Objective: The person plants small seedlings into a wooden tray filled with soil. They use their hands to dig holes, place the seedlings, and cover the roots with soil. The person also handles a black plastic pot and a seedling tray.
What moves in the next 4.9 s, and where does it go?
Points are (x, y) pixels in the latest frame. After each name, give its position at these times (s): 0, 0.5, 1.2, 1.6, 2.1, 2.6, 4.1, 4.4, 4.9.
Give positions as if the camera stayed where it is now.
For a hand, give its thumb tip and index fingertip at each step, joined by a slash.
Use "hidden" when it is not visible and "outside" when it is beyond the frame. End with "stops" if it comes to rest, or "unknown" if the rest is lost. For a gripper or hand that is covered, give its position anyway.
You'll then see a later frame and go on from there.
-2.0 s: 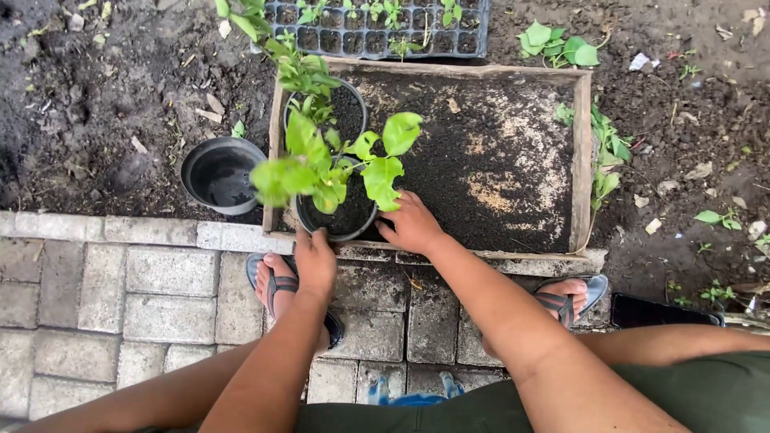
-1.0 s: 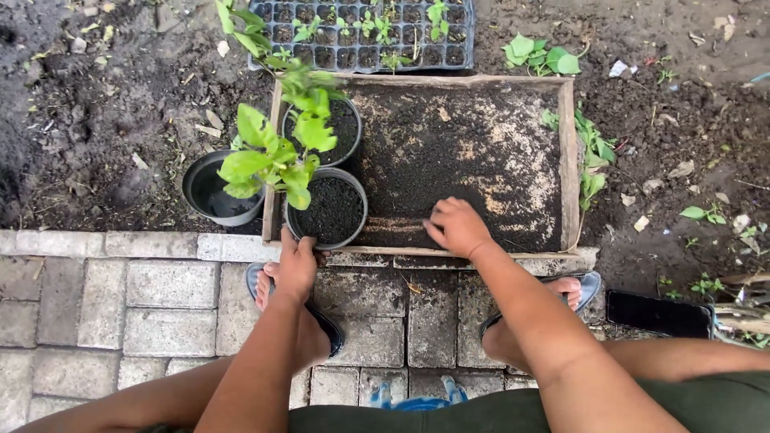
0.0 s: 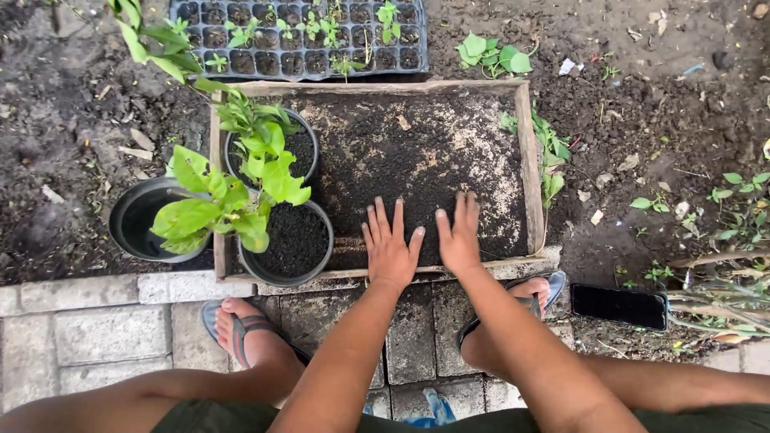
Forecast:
left hand: (422, 228)/(398, 201) (405, 197)/(394, 176) (374, 189)/(360, 176) (290, 243)/(282, 232) (267, 243)/(251, 222) (285, 244)/(282, 238) (390, 287)/(387, 275) (400, 228)/(384, 196) (410, 183)/(408, 164)
right hand: (439, 210)/(459, 191) (424, 186)/(409, 174) (418, 157)/(403, 152) (324, 229)/(302, 222) (280, 225)/(281, 210) (292, 263)/(296, 253) (395, 234)/(399, 200) (424, 221)/(419, 215) (404, 157)/(403, 130)

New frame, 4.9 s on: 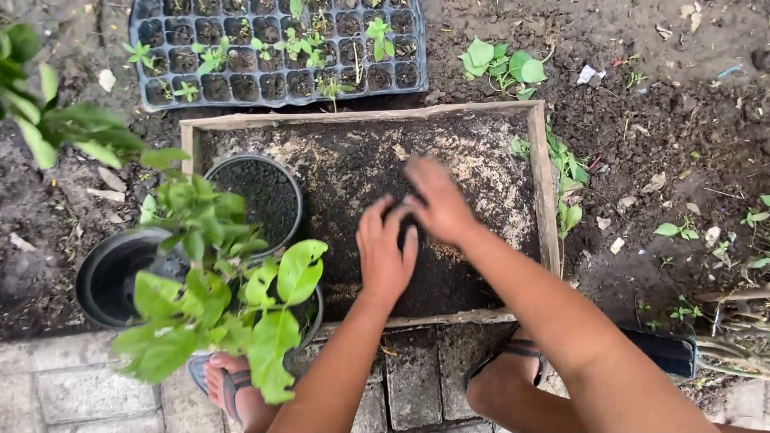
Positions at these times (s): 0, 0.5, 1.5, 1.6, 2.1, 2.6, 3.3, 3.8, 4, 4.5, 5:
left hand: (412, 231)/(409, 208) (442, 254)/(439, 231) (383, 187)/(397, 182) (381, 191)/(396, 186) (418, 261)/(399, 231) (419, 245)/(401, 214) (367, 238)/(352, 213) (238, 335)/(244, 310) (234, 337)/(225, 313) (272, 314)/(260, 294) (291, 349)/(275, 312)
right hand: (405, 196)/(403, 165) (408, 165)/(391, 152) (381, 319)/(370, 311) (405, 317)/(396, 304) (455, 240)/(471, 211) (430, 231)/(410, 215) (426, 231)/(408, 231) (295, 310)/(292, 301) (286, 285)/(277, 276) (286, 333)/(281, 313) (279, 354)/(277, 319)

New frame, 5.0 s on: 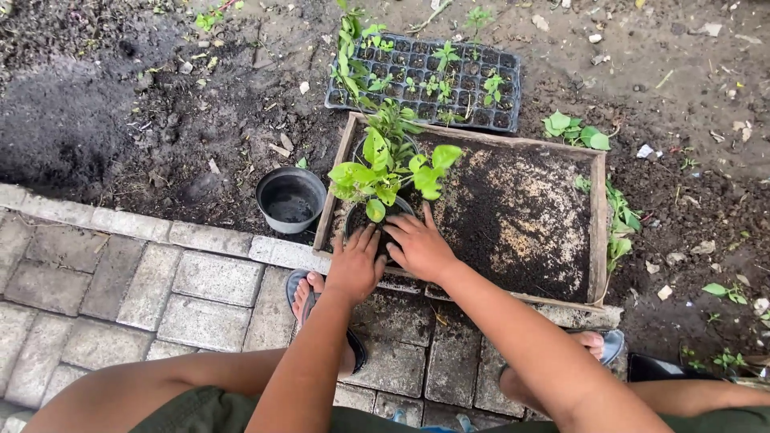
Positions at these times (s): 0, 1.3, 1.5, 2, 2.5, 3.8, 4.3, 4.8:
left hand: (386, 256)/(379, 233) (452, 245)/(455, 223) (485, 266)/(479, 247) (474, 191)/(474, 178) (472, 185)/(481, 181) (469, 257)/(474, 249) (483, 262)/(489, 256) (407, 258)/(396, 246)
right hand: (385, 244)/(385, 229) (466, 264)/(457, 258) (487, 213)/(486, 197) (458, 203)/(459, 178) (461, 273)/(450, 269) (500, 273)/(517, 264) (498, 278)/(506, 269) (457, 195)/(457, 203)

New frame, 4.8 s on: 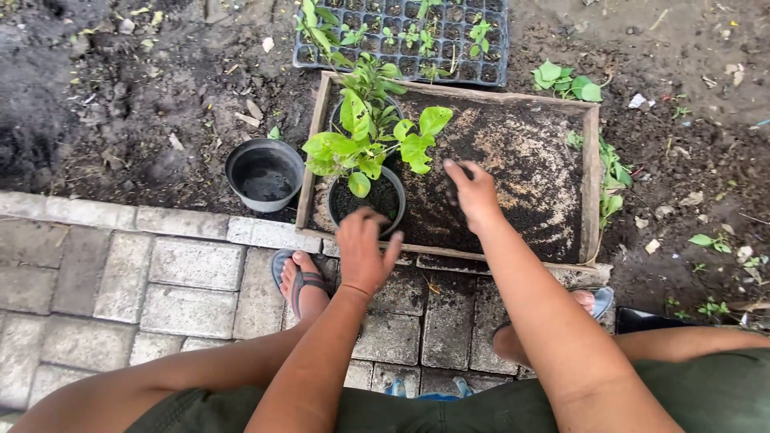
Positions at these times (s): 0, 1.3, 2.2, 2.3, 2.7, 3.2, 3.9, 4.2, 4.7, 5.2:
black pot with broad-leaved seedling: (366, 200) (366, 200) (327, 202) stops
left hand: (399, 234)/(386, 223) (351, 210)/(352, 205) (302, 214)/(306, 226) (291, 216)/(296, 224) (294, 213)/(297, 219) (295, 212)/(293, 213) (419, 223)/(415, 233) (457, 236)/(454, 218) (457, 212)/(461, 205) (435, 209)/(445, 205)
right hand: (448, 164)/(449, 171) (375, 221)/(375, 199) (425, 217)/(424, 197) (417, 209)/(417, 188) (366, 233)/(362, 222) (439, 249)/(437, 249) (451, 244)/(449, 242) (504, 229)/(505, 217) (460, 245)/(473, 239) (448, 239)/(449, 240)

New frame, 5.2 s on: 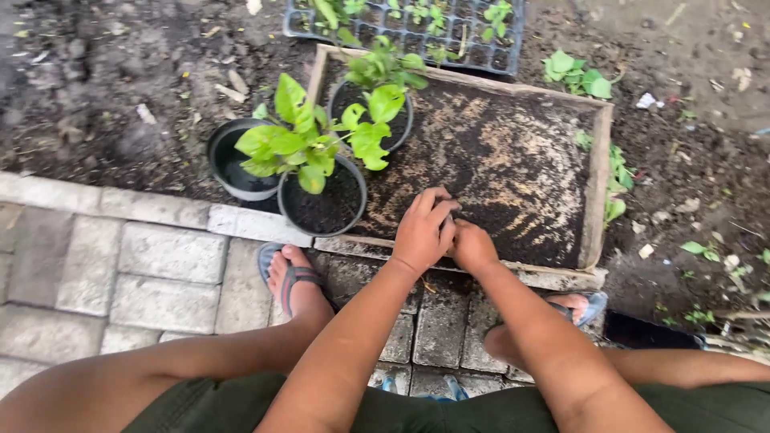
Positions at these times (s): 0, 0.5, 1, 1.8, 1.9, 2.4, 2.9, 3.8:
left hand: (446, 214)/(456, 211) (342, 233)/(327, 224) (348, 235)/(312, 187) (333, 243)/(312, 192) (332, 242)/(312, 192) (344, 254)/(314, 201) (440, 228)/(435, 211) (476, 239)/(482, 225)
right hand: (449, 239)/(450, 239) (416, 171)/(405, 182) (339, 229)/(339, 194) (328, 237)/(332, 200) (328, 238)/(334, 208) (390, 216)/(388, 189) (411, 259)/(409, 250) (509, 263)/(499, 246)

